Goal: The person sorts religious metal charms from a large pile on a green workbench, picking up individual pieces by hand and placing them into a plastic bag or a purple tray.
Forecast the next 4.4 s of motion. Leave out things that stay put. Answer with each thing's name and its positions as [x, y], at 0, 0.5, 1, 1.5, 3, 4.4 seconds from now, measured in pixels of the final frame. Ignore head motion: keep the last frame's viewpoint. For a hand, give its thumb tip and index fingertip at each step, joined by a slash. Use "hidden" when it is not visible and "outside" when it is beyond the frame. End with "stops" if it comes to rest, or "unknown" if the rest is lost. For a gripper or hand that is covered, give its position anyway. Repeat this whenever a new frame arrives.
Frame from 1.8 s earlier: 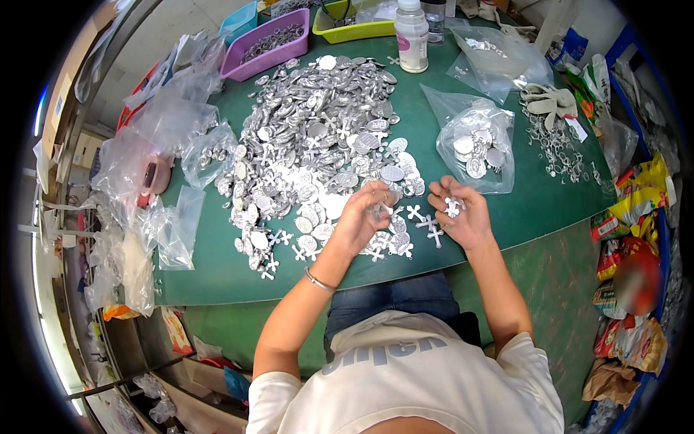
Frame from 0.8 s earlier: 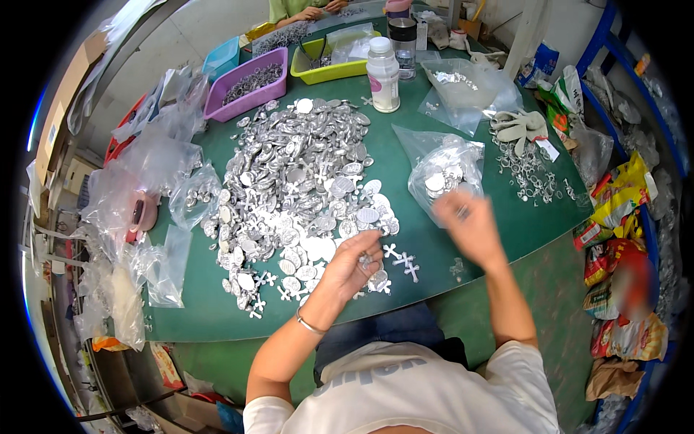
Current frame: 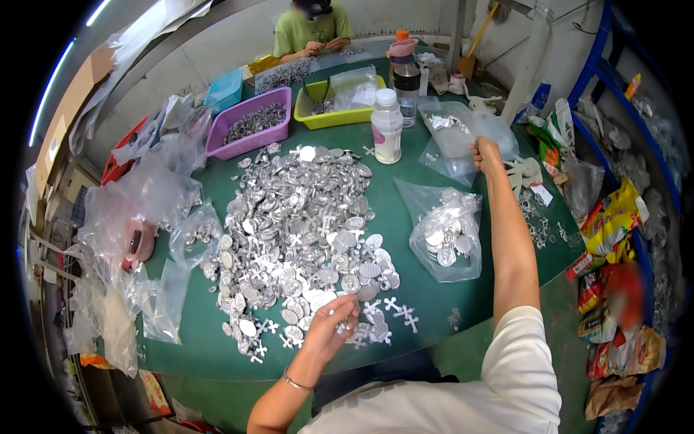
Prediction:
clear plastic bag with a few silver charms: [461, 128] [458, 120] [466, 90] [456, 102] stops
right hand: [474, 135]/[470, 146] [480, 121]/[477, 127] [488, 103]/[483, 107] [479, 114]/[474, 117] [482, 106]/[479, 109] [477, 107]/[474, 110]

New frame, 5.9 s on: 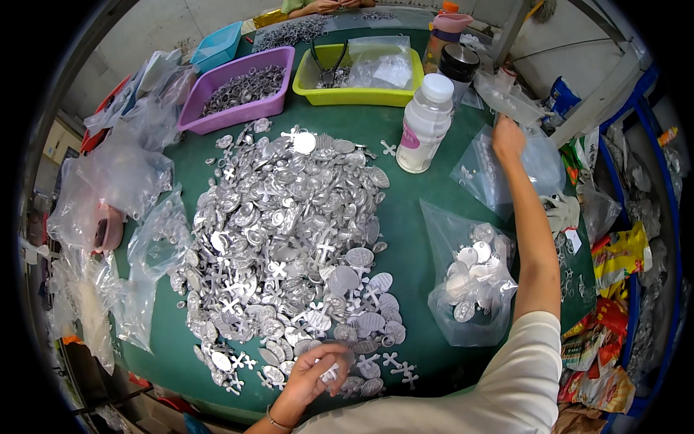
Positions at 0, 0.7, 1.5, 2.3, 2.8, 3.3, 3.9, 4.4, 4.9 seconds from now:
handful of silver cross charms: [330, 372] [329, 374] hidden outside outside outside outside outside outside
small bunch of silver metal charms: hidden hidden [494, 242] outside outside outside outside outside hidden
left hand: [331, 357]/[344, 349] [329, 358]/[344, 351] [344, 365]/[357, 360] outside outside outside outside outside [387, 424]/[402, 425]
right hand: [501, 121]/[500, 118] [492, 112]/[496, 106] [456, 245]/[455, 238] outside outside outside outside outside outside

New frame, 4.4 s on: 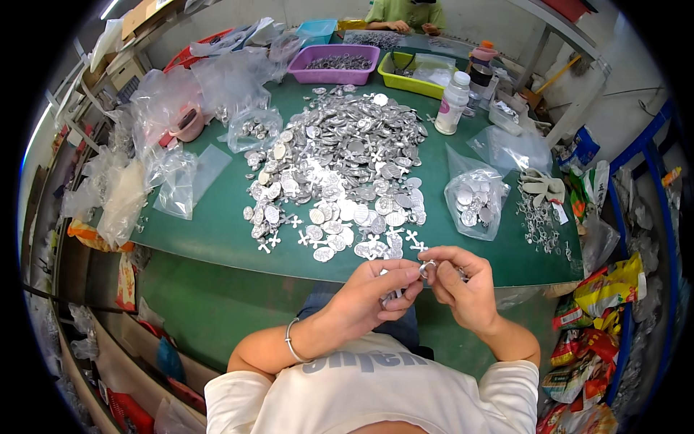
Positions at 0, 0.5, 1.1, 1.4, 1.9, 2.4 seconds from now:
handful of silver cross charms: [391, 293] [397, 307] [373, 284] [287, 244] [303, 230] [252, 220]
small bunch of silver metal charms: [462, 275] hidden hidden hidden hidden [434, 268]
left hand: [412, 270]/[422, 278] [402, 281]/[415, 285] [368, 265]/[378, 262] [282, 229]/[287, 222] [300, 216]/[307, 207] [245, 206]/[249, 198]
right hand: [435, 266]/[422, 257] [423, 267]/[420, 268] [383, 272]/[381, 268] [423, 258]/[417, 261] [428, 257]/[423, 258] [441, 256]/[437, 255]

